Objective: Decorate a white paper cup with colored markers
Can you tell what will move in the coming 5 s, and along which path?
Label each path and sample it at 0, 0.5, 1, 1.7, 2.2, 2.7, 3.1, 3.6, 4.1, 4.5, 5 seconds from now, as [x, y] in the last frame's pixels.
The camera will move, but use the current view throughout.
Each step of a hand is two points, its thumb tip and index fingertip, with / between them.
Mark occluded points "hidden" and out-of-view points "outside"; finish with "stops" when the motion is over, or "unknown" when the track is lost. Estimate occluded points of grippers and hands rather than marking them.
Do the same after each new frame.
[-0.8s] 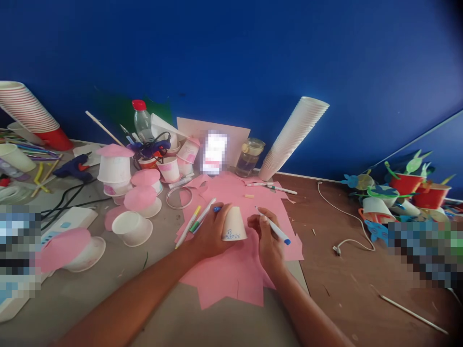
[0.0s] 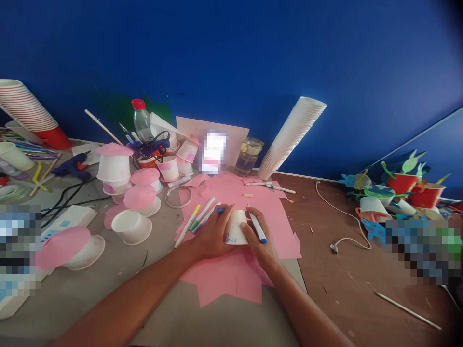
white marker with blue end: [257, 227] [269, 221] [264, 224] [262, 225] [264, 224] [262, 224] [263, 226] [265, 224] [266, 225] [270, 223] [272, 221]
right hand: [243, 222]/[247, 210] [260, 219]/[254, 228] [255, 220]/[253, 229] [252, 222]/[252, 231] [255, 221]/[254, 230] [253, 221]/[252, 230] [253, 222]/[253, 231] [255, 221]/[255, 230] [255, 220]/[255, 230] [260, 218]/[258, 227] [263, 216]/[257, 223]

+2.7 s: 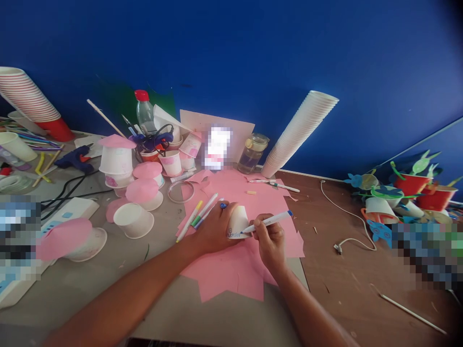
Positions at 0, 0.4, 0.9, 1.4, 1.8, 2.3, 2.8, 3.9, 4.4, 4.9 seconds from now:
white marker with blue end: [266, 222] [267, 223] [269, 222] [270, 222] [274, 221] stops
right hand: [257, 218]/[255, 227] [257, 219]/[256, 228] [259, 218]/[258, 228] [259, 217]/[258, 227] [264, 215]/[262, 224] [267, 213]/[260, 221] [263, 215]/[260, 223] stops

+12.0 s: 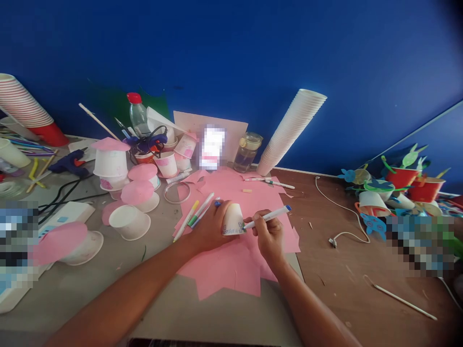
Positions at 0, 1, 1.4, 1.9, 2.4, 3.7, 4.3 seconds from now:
white marker with blue end: [267, 218] [266, 217] [269, 217] [271, 216] [273, 218] [271, 210] [274, 224]
left hand: [236, 234]/[234, 207] [236, 233]/[234, 206] [236, 234]/[233, 204] [238, 235]/[233, 203] [235, 231]/[229, 200] [229, 224]/[230, 202] [230, 226]/[229, 202]
right hand: [255, 213]/[253, 223] [254, 214]/[253, 224] [256, 212]/[255, 222] [259, 210]/[259, 221] [264, 209]/[261, 202] [259, 207]/[254, 210] [265, 213]/[256, 209]

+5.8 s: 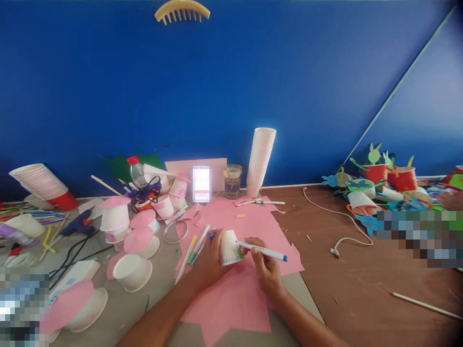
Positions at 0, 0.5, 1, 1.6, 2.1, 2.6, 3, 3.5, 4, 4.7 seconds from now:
white marker with blue end: [262, 251] [263, 252] [262, 251] [261, 251] [263, 249] [263, 250] [265, 249] [266, 250] [255, 255] [258, 262]
left hand: [234, 259]/[226, 233] [234, 259]/[226, 230] [234, 260]/[227, 231] [233, 260]/[226, 231] [233, 261]/[225, 230] [233, 261]/[226, 230] [233, 260]/[225, 230] [232, 257]/[224, 229] [232, 262]/[216, 226] [238, 258]/[225, 232]
right hand: [255, 247]/[244, 243] [252, 247]/[245, 249] [252, 247]/[247, 252] [251, 247]/[247, 252] [253, 245]/[248, 251] [253, 245]/[248, 252] [256, 245]/[248, 249] [255, 243]/[253, 234] [243, 260]/[244, 237] [246, 262]/[246, 243]

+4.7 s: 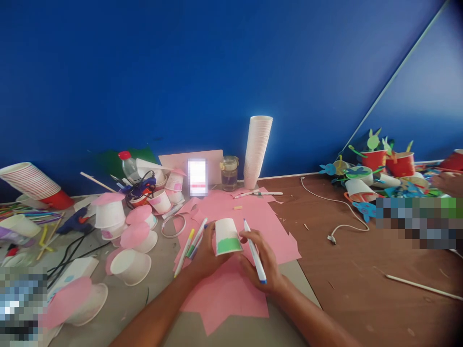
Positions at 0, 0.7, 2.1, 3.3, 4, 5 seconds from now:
white marker with blue end: [255, 253] [252, 249] [253, 247] [248, 249] [252, 246] [246, 258]
left hand: [235, 249]/[222, 224] [235, 254]/[220, 221] [236, 255]/[215, 217] [232, 247]/[216, 218] [234, 254]/[212, 218] [237, 260]/[219, 223]
right hand: [243, 253]/[242, 234] [247, 245]/[238, 233] [244, 243]/[239, 234] [244, 243]/[235, 235] [248, 240]/[240, 230] [246, 253]/[235, 241]

